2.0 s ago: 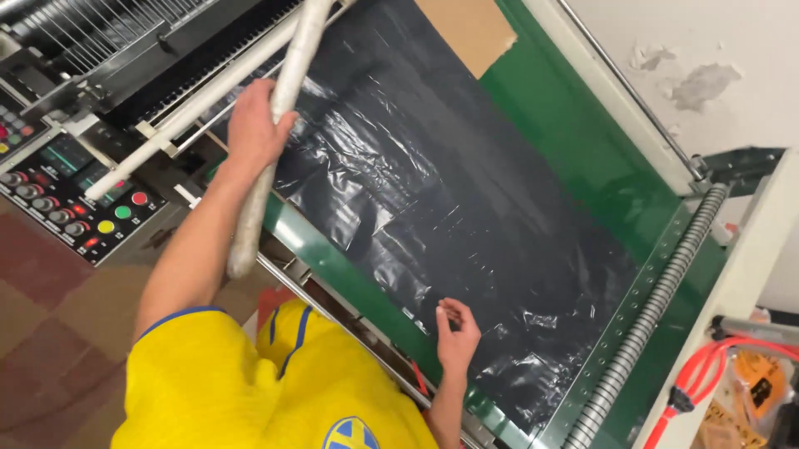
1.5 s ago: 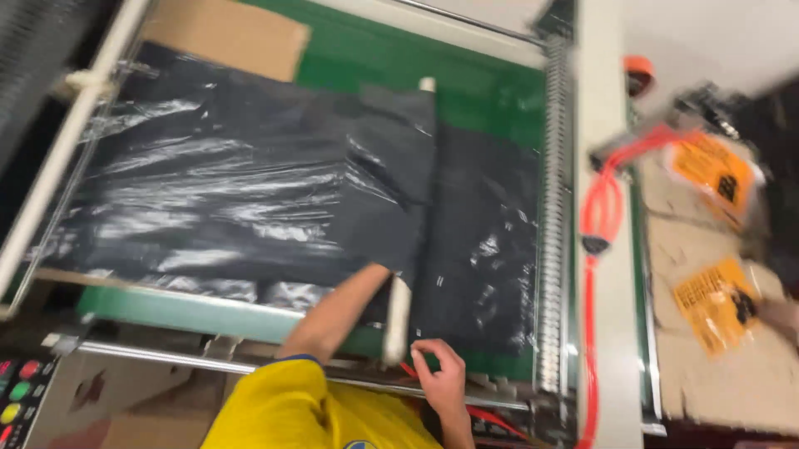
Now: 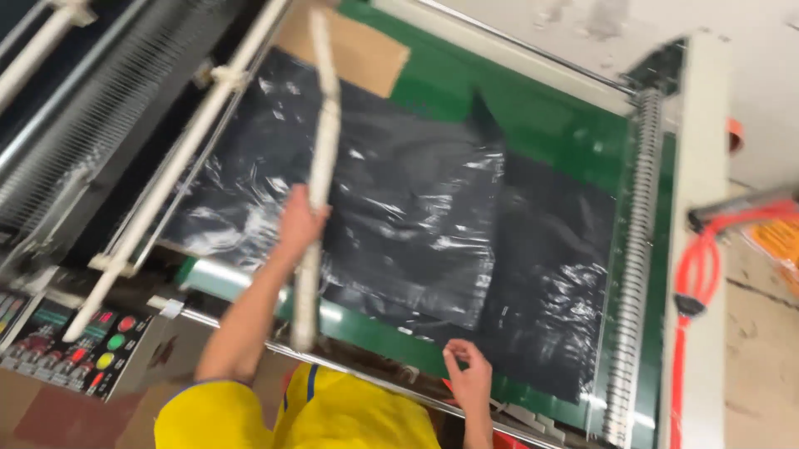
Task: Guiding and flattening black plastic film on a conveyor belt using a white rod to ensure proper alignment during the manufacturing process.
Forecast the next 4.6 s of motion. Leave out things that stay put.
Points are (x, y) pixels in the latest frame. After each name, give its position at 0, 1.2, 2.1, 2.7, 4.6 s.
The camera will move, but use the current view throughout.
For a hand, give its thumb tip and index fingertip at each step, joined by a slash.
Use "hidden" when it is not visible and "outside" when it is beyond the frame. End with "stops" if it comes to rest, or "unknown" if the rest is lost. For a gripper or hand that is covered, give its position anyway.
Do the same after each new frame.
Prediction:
white wrapped rod: (321, 177) (203, 181) (569, 269) (341, 178) (224, 182)
black plastic sheet: (350, 200) (422, 238) hidden hidden hidden
black plastic sheet: hidden hidden (357, 207) (395, 226) outside
left hand: (327, 207)/(309, 192) (226, 220)/(197, 209) (569, 283)/(556, 272) (341, 217)/(322, 197) (235, 189)/(212, 174)
right hand: (448, 350)/(448, 344) (449, 334)/(449, 330) (503, 408)/(501, 405) (482, 354)/(504, 337) (480, 421)/outside

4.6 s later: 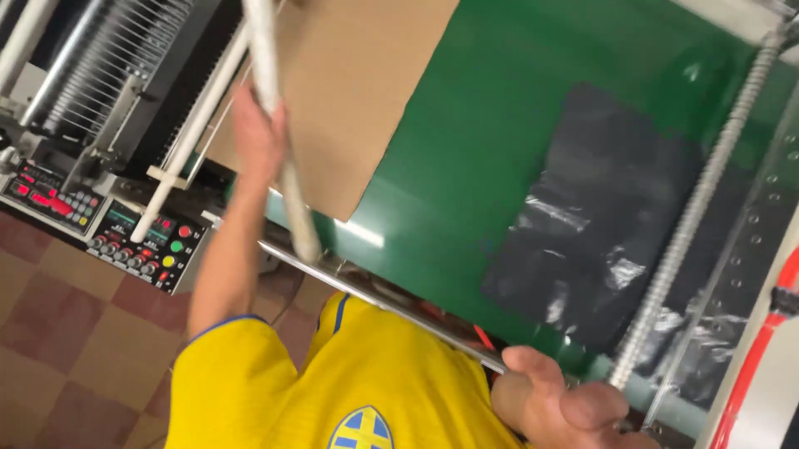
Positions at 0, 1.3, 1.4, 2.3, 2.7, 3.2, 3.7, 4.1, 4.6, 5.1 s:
white wrapped rod: (267, 94) (615, 233) (633, 244) (218, 84) (192, 74) (217, 50) (558, 181) (586, 191) (213, 90) (335, 76)
black plastic sheet: hidden (433, 144) (439, 147) (440, 153) (446, 154) (446, 154) hidden hidden hidden hidden
black plastic sheet: hidden hidden hidden hidden hidden (300, 63) (403, 122) (421, 131) (455, 170) (455, 170)
left hand: (279, 102)/(255, 84) (611, 249)/(605, 230) (630, 259)/(623, 237) (229, 113)/(205, 102) (204, 100)/(174, 75) (227, 76)/(202, 55) (548, 210)/(538, 196) (577, 209)/(564, 192) (223, 120)/(196, 100) (336, 114)/(320, 96)

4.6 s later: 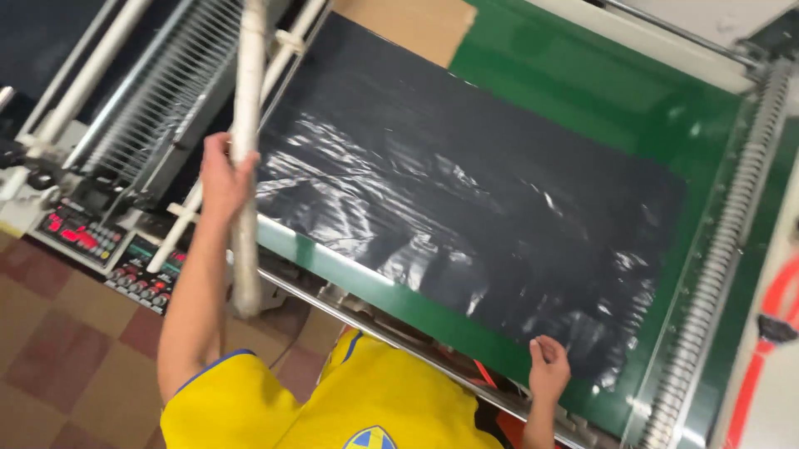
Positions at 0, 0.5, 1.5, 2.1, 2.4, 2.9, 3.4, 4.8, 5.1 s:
white wrapped rod: (246, 131) (353, 121) (444, 165) (301, 109) (516, 208) (562, 196) (232, 134) (406, 155) (263, 144)
black plastic sheet: hidden (410, 158) (551, 242) (551, 242) hidden hidden hidden hidden hidden
black plastic sheet: hidden hidden hidden (345, 154) (381, 153) (431, 187) (455, 209) hidden hidden
left hand: (253, 156)/(231, 139) (352, 154)/(338, 138) (433, 196)/(423, 178) (308, 153)/(289, 135) (517, 225)/(506, 208) (547, 223)/(537, 200) (242, 172)/(218, 154) (401, 189)/(386, 173) (269, 177)/(251, 164)
right hand: (536, 341)/(541, 337) (498, 349)/(499, 345) (505, 371)/(516, 351) (474, 297)/(483, 282) (529, 351)/(534, 344) (543, 338)/(563, 331) (528, 324)/(531, 321) (535, 347)/(556, 337) (521, 325)/(532, 319)

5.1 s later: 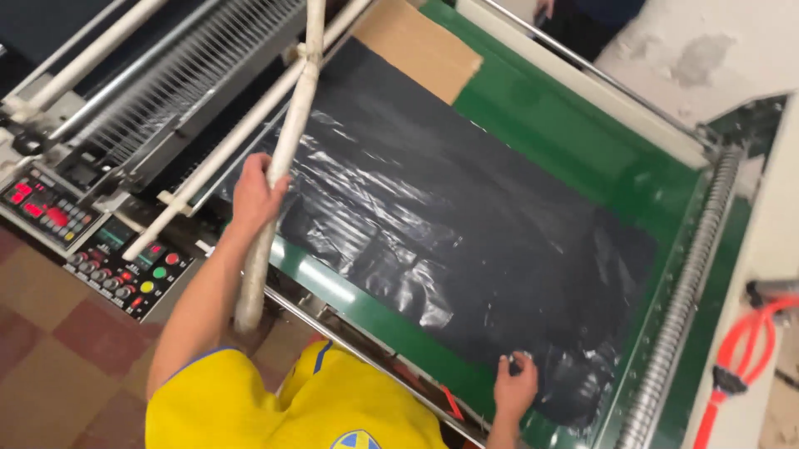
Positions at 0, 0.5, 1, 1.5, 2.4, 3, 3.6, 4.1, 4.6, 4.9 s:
white wrapped rod: (286, 146) (405, 178) (595, 317) (369, 182) (507, 254) (475, 208) (264, 136) (520, 271) (528, 245) (349, 167)
black plastic sheet: hidden (387, 179) (424, 211) (445, 233) (445, 233) hidden hidden hidden hidden hidden
black plastic sheet: hidden hidden hidden hidden (422, 185) (484, 256) (484, 256) hidden hidden hidden
black plastic sheet: hidden hidden hidden hidden hidden hidden (338, 146) (395, 192) (429, 211) (430, 228)
left hand: (286, 179)/(269, 163) (407, 204)/(394, 188) (598, 328)/(589, 311) (366, 203)/(356, 186) (498, 239)/(506, 238) (466, 235)/(456, 213) (271, 166)/(251, 148) (500, 259)/(519, 259) (512, 270)/(507, 246) (348, 198)/(332, 172)
right hand: (505, 357)/(515, 352) (484, 352)/(482, 348) (546, 400)/(547, 402) (547, 389)/(549, 386) (456, 384)/(458, 377) (532, 381)/(525, 373) (467, 333)/(470, 332) (470, 401)/(473, 398) (501, 382)/(522, 368) (493, 366)/(511, 360)

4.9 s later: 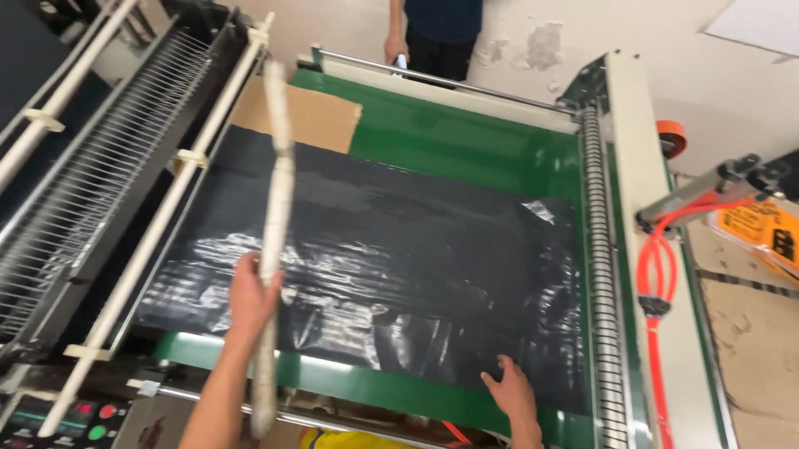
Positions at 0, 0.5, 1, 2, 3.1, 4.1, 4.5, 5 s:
white wrapped rod: (273, 243) (223, 217) (533, 294) (171, 255) (444, 232) (248, 231) (272, 273) (247, 260)
black plastic sheet: (375, 268) (447, 288) hidden hidden hidden hidden hidden hidden
black plastic sheet: hidden (256, 231) (364, 254) (363, 315) hidden hidden hidden hidden
black plastic sheet: hidden hidden hidden (217, 235) (381, 254) (757, 326) stops
left hand: (283, 273)/(258, 254) (236, 254)/(219, 240) (518, 289)/(515, 278) (196, 287)/(169, 273) (444, 255)/(428, 241) (251, 268)/(231, 258) (283, 307)/(262, 301) (256, 299)/(235, 289)
right hand: (482, 373)/(497, 358) (400, 379)/(403, 363) (511, 424)/(508, 416) (378, 390)/(372, 370) (503, 372)/(519, 356) (365, 403)/(365, 385) (435, 431)/(432, 421) outside

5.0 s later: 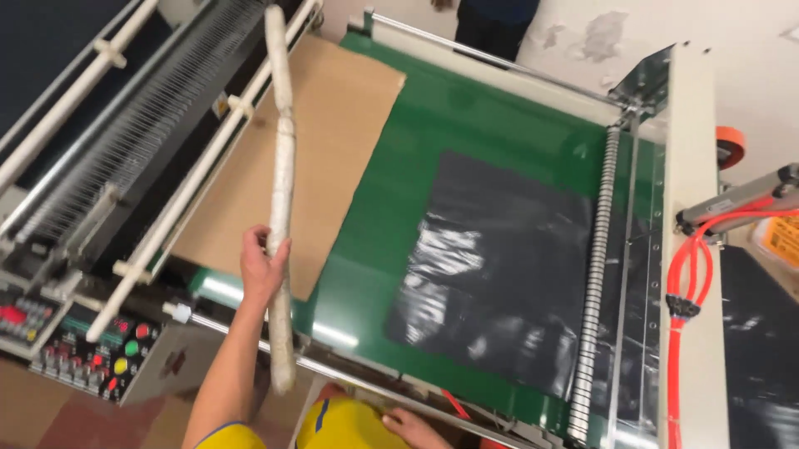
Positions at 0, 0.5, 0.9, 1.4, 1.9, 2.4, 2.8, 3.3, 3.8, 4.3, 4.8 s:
white wrapped rod: (281, 206) (261, 180) (241, 183) (496, 250) (465, 213) (245, 211) (242, 214) (209, 149) (388, 190) (540, 251) (248, 182)
black plastic sheet: hidden hidden (270, 159) (360, 206) (423, 220) (410, 238) (421, 230) (431, 215) (431, 215) hidden hidden
black plastic sheet: hidden hidden hidden hidden hidden hidden hidden hidden (356, 204) (376, 208) (419, 236)
left hand: (285, 243)/(266, 232) (263, 214)/(243, 201) (249, 209)/(231, 197) (497, 256)/(492, 248) (458, 238)/(445, 224) (260, 265)/(237, 259) (252, 254)/(229, 251) (220, 185)/(204, 175) (392, 215)/(380, 203) (536, 258)/(526, 246) (255, 212)/(236, 191)
right hand: (382, 418)/(383, 416) (349, 392)/(352, 387) (455, 380)/(457, 372) (492, 371)/(493, 366) (518, 319)/(526, 314) (521, 202)/(539, 201) (541, 185)/(567, 181) (474, 288)/(477, 283) (481, 363)/(478, 363) (492, 390)/(493, 387) (478, 341)/(485, 330)

